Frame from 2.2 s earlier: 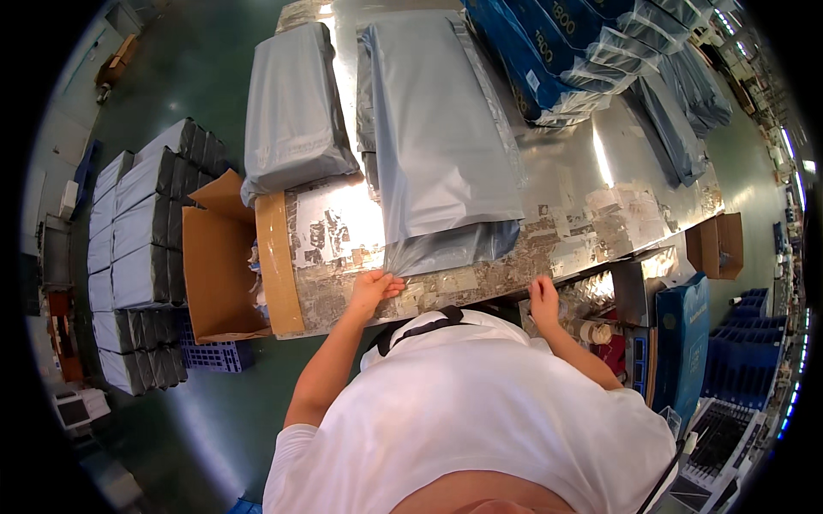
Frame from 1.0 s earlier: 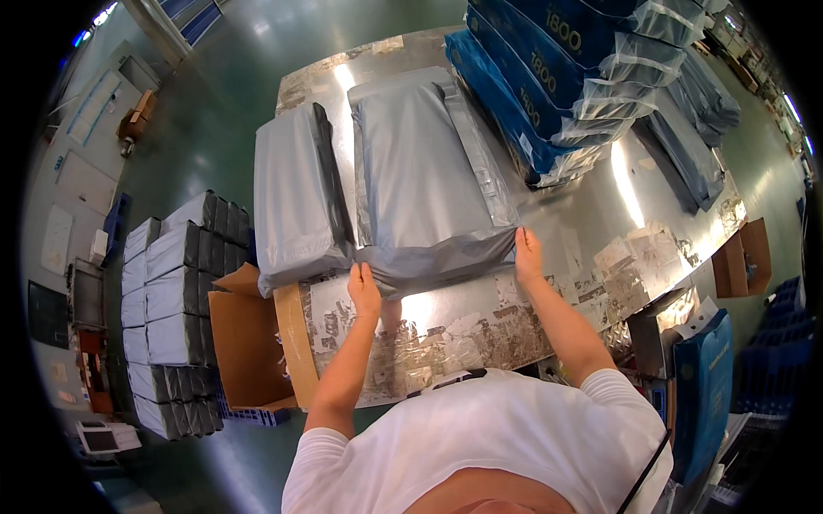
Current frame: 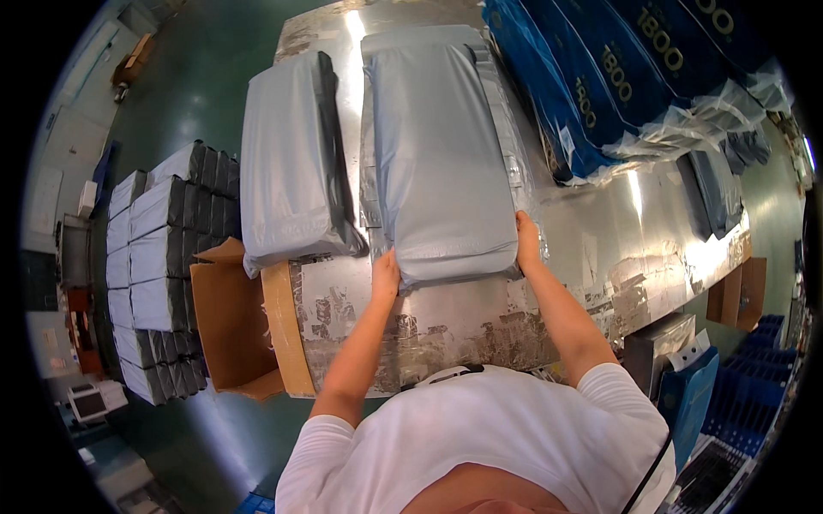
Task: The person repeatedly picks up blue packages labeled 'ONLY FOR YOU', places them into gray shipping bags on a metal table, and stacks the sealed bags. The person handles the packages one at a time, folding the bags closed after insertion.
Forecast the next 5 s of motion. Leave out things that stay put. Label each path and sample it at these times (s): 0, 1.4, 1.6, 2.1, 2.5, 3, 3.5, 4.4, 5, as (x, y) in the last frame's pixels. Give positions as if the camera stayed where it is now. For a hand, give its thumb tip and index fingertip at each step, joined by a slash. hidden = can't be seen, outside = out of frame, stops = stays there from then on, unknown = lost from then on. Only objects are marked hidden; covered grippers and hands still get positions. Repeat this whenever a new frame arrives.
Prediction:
gray shipping bag: (441, 161) (274, 138) stops
blue ONLY FOR YOU package: (691, 398) (691, 398) (691, 398) (691, 398) (692, 391) (656, 233) (671, 226) (671, 342) (573, 396)
gray shipping bag: hidden (436, 167) (445, 177) (475, 179) (481, 174) (451, 169) stops
left hand: (392, 250)/(396, 260) (226, 201)/(215, 185) (387, 219)/(390, 188) (501, 288)/(512, 274) (478, 267)/(483, 248) (550, 272)/(556, 265) (602, 218)/(599, 222) (590, 318)/(579, 290) (425, 439)/(453, 388)
right hand: (512, 219)/(513, 218) (380, 224)/(388, 197) (482, 259)/(497, 235) (674, 357)/(677, 354) (672, 329)/(672, 328) (714, 238)/(707, 245) (665, 274)/(650, 261) (648, 366)/(629, 340) (573, 373)/(550, 342)

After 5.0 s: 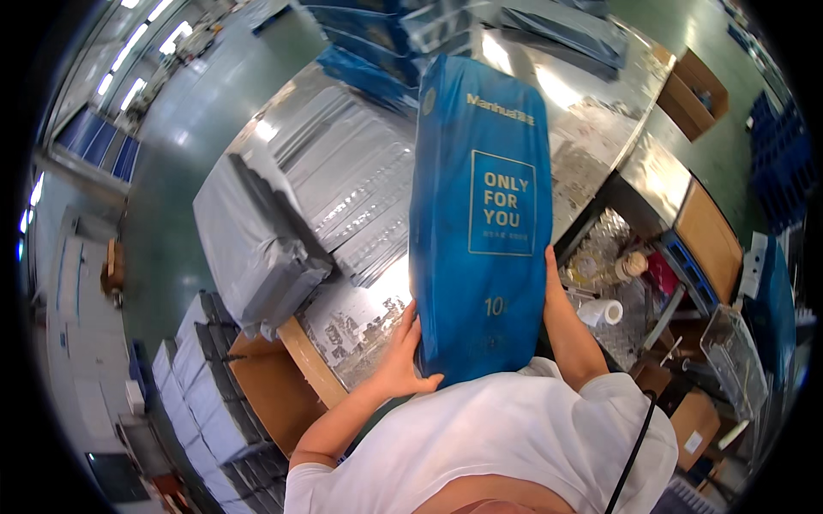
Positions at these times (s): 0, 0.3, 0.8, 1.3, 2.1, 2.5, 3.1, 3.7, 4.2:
blue ONLY FOR YOU package: (486, 225) (386, 231) (382, 242) (365, 214) (365, 214) (365, 214) hidden hidden hidden
gray shipping bag: (347, 186) (347, 186) (347, 186) (324, 151) (329, 152) (357, 176) (372, 185) (370, 193) (374, 206)
left hand: (440, 376)/(426, 310) (426, 375)/(391, 323) (371, 293)/(392, 283) (322, 220)/(321, 212) (327, 220)/(330, 220) (374, 279)/(374, 283) (409, 302)/(406, 307) (416, 320)/(412, 329) (412, 328)/(416, 329)
right hand: (547, 244)/(517, 241) (471, 223)/(456, 204) (447, 213)/(444, 218) (401, 147)/(394, 143) (410, 160)/(405, 157) (457, 219)/(460, 218) (481, 246)/(479, 242) (425, 254)/(423, 246) (414, 317)/(413, 311)

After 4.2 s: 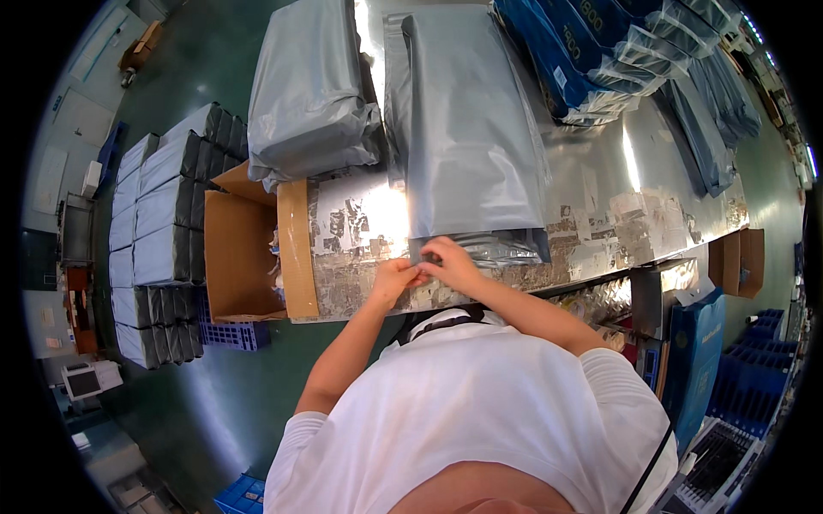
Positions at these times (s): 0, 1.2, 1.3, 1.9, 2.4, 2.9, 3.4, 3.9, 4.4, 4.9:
gray shipping bag: (469, 135) (484, 120) (490, 117) (473, 110) (477, 105) (418, 20) (301, 45) (295, 63) stops
blue ONLY FOR YOU package: (694, 360) (694, 360) (694, 360) (694, 360) (694, 360) (694, 360) (694, 360) (694, 360) (704, 342) (650, 208)
left hand: (419, 266)/(421, 268) (409, 225)/(417, 217) (404, 212)/(408, 210) (405, 188)/(404, 206) (423, 142)/(432, 144) (354, 71)/(335, 63) (238, 95)/(250, 96) (379, 255)/(378, 259) (451, 186)/(453, 160) (456, 195)/(456, 167)
right hand: (432, 258)/(435, 253) (545, 216)/(546, 214) (553, 203)/(554, 208) (527, 192)/(527, 207) (528, 144)/(505, 151) (488, 80)/(457, 85) (365, 61)/(352, 72) (662, 278)/(669, 272) (682, 296)/(683, 301) (590, 213)/(608, 224)

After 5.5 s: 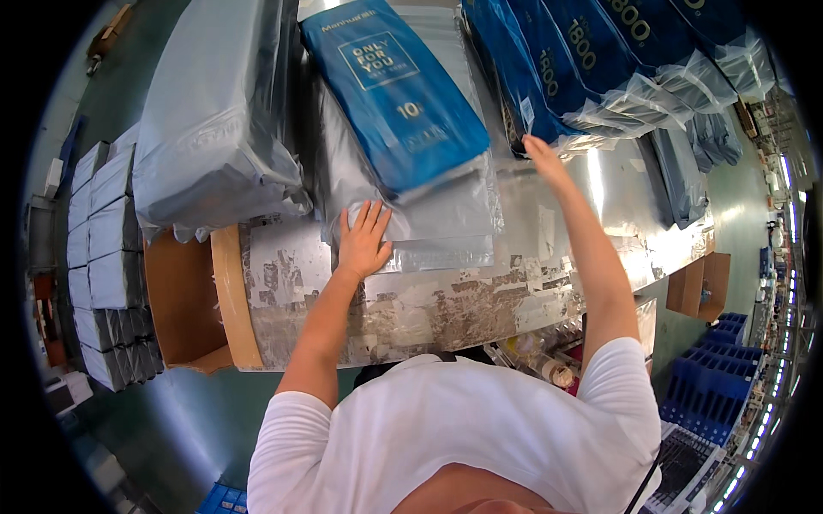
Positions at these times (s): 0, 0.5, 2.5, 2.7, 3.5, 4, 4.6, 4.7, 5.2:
blue ONLY FOR YOU package: (392, 96) (381, 83) (415, 328) (415, 328) (415, 328) (415, 328) (415, 328) (415, 328) hidden
gray shipping bag: (431, 212) (431, 212) (431, 212) (395, 139) (403, 135) (408, 158) (410, 256) (407, 269) (416, 191)
left hand: (385, 239)/(385, 210) (358, 175)/(353, 169) (345, 304)/(347, 289) (350, 249)/(355, 237) (345, 188)/(345, 185) (352, 230)/(348, 225) (350, 344)/(347, 340) (350, 369)/(346, 364) (363, 320)/(356, 316)
right hand: (525, 138)/(522, 135) (442, 133)/(439, 137) (494, 294)/(490, 287) (475, 242)/(474, 228) (482, 189)/(481, 183) (479, 217)/(480, 214) (466, 342)/(471, 339) (463, 370)/(463, 365) (474, 318)/(477, 325)

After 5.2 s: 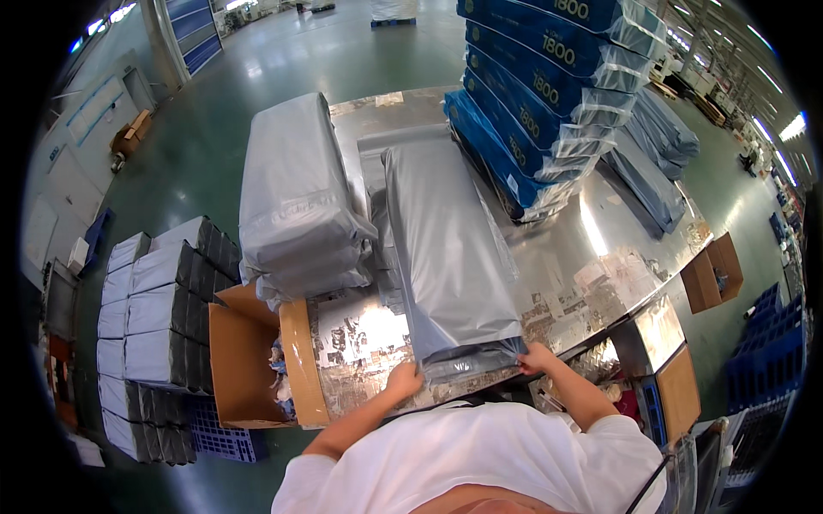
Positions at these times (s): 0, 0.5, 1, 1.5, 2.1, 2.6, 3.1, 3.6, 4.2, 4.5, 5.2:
gray shipping bag: (450, 251) (447, 243) (453, 255) (454, 264) (453, 259) (455, 265) (444, 263) (448, 264) (412, 176) (279, 127) (285, 144)
left hand: (420, 374)/(413, 374) (421, 371)/(409, 377) (422, 378)/(423, 383) (412, 385)/(417, 388) (411, 358)/(423, 352) (386, 350)/(390, 361) (416, 349)/(414, 356) (423, 307)/(431, 304) (370, 254)/(351, 217) (204, 157)/(229, 157) (335, 344)/(333, 344)
right hand: (515, 357)/(520, 364) (456, 306)/(458, 296) (433, 372)/(434, 364) (551, 426)/(553, 424) (526, 325)/(515, 322) (540, 311)/(541, 324) (513, 328)/(516, 338) (512, 278)/(489, 287) (500, 233)/(465, 228) (358, 110)/(332, 127) (536, 174)/(533, 176)

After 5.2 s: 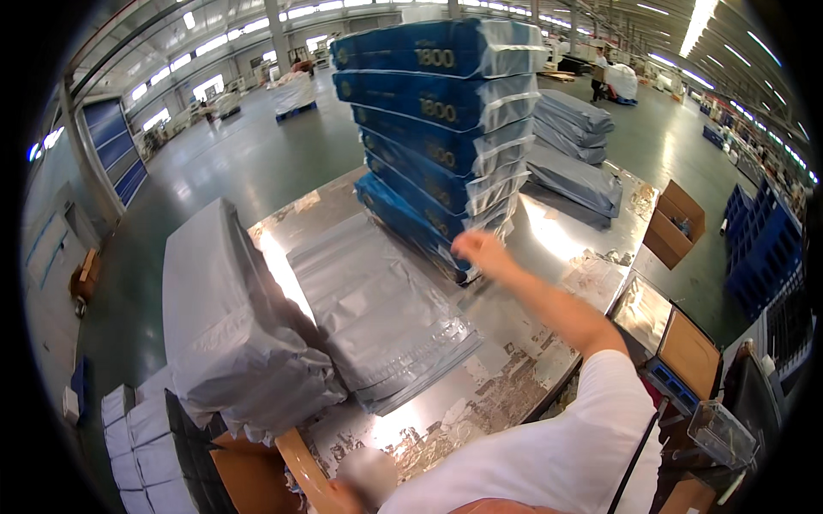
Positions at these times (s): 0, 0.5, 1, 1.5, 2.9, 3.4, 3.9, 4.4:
blue ONLY FOR YOU package: (435, 49) (458, 46) (375, 64) (339, 136) (386, 320) (422, 367) (439, 401) (439, 401)
gray shipping bag: (383, 315) (383, 315) (383, 315) (383, 315) (383, 315) (383, 315) (383, 315) (359, 288)
left hand: (339, 459)/(337, 459) (379, 264)/(389, 255) (313, 65)/(331, 61) (265, 197)/(270, 184) (359, 386)/(362, 383) (394, 430)/(410, 430) (382, 413)/(386, 416) (348, 362)/(347, 358)
right hand: (458, 245)/(456, 247) (541, 41)/(523, 44) (479, 13)/(447, 25) (436, 110)/(411, 77) (461, 315)/(458, 307) (499, 351)/(493, 364) (474, 349)/(474, 363) (427, 305)/(430, 304)

